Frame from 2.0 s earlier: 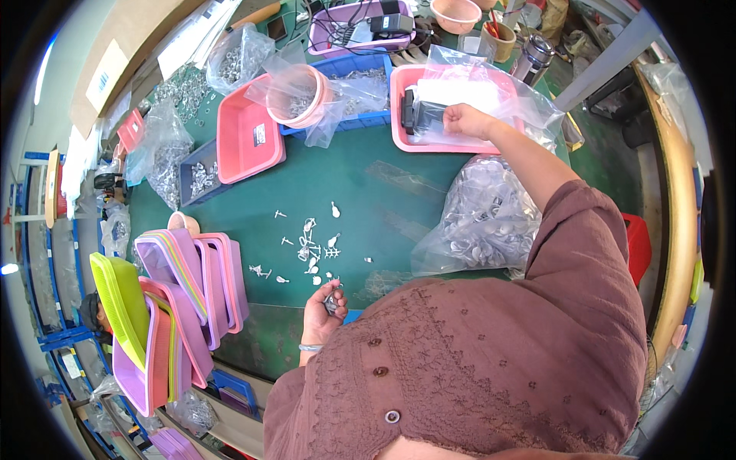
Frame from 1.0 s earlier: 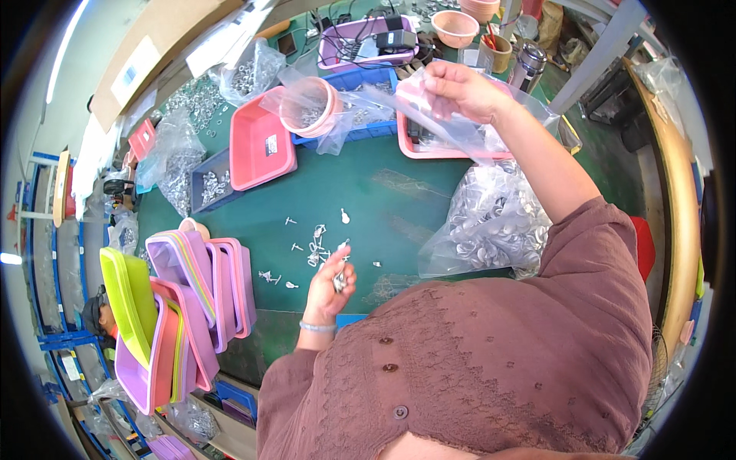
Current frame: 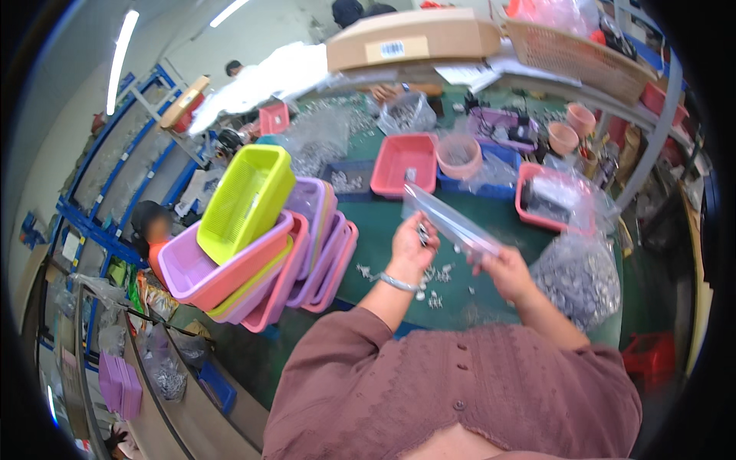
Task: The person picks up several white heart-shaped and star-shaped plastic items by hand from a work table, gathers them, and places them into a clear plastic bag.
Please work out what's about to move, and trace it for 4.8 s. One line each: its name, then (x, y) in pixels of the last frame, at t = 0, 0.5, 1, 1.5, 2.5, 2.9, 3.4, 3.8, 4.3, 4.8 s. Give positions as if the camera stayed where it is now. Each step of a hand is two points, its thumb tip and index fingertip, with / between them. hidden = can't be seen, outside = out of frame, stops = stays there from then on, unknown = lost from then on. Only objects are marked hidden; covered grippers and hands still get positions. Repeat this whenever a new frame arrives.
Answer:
small clear plastic bag: (451, 225) (452, 229) (451, 252) (441, 253) (457, 262) (451, 254) (462, 272) (461, 271) (465, 284) (464, 288)
handful of silvery-white heart-shaped pieces: (423, 235) (391, 280) (418, 272) (431, 279) (425, 284) (433, 289) (436, 293) (437, 291) (445, 294) (444, 295)
left hand: (417, 212)/(421, 215) (391, 260)/(392, 258) (439, 266)/(438, 271) (452, 273)/(448, 275) (416, 258)/(441, 258) (423, 267)/(449, 258) (428, 272)/(454, 270) (431, 272)/(452, 267) (444, 286)/(454, 271) (439, 288)/(454, 273)
right hand: (481, 260)/(470, 251) (472, 250)/(478, 250) (450, 286)/(460, 289) (450, 287)/(456, 289) (481, 272)/(469, 259) (466, 290)/(472, 278) (463, 279)/(463, 279) stops

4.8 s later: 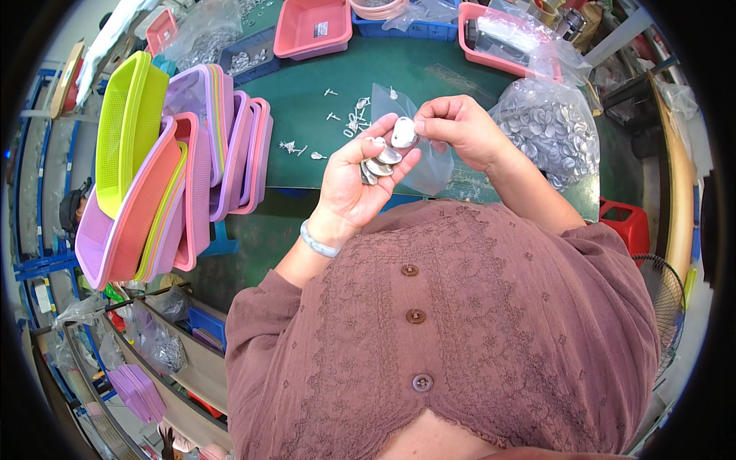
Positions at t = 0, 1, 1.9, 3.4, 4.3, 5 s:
small clear plastic bag: (413, 138) (395, 97) (389, 94) (406, 94) (404, 121) (443, 126)
handful of silvery-white heart-shaped pieces: (386, 152) (381, 153) (381, 157) (389, 139) (369, 138) (417, 125)
left hand: (377, 142)/(394, 120) (345, 126)/(394, 114) (353, 137)/(394, 111) (360, 121)/(392, 96) (348, 107)/(373, 99) (410, 106)/(425, 106)
right hand: (417, 126)/(415, 130) (418, 153)/(423, 132) (414, 169)/(415, 125) (407, 158)/(421, 139) (433, 124)/(421, 103) (446, 130)/(445, 113)

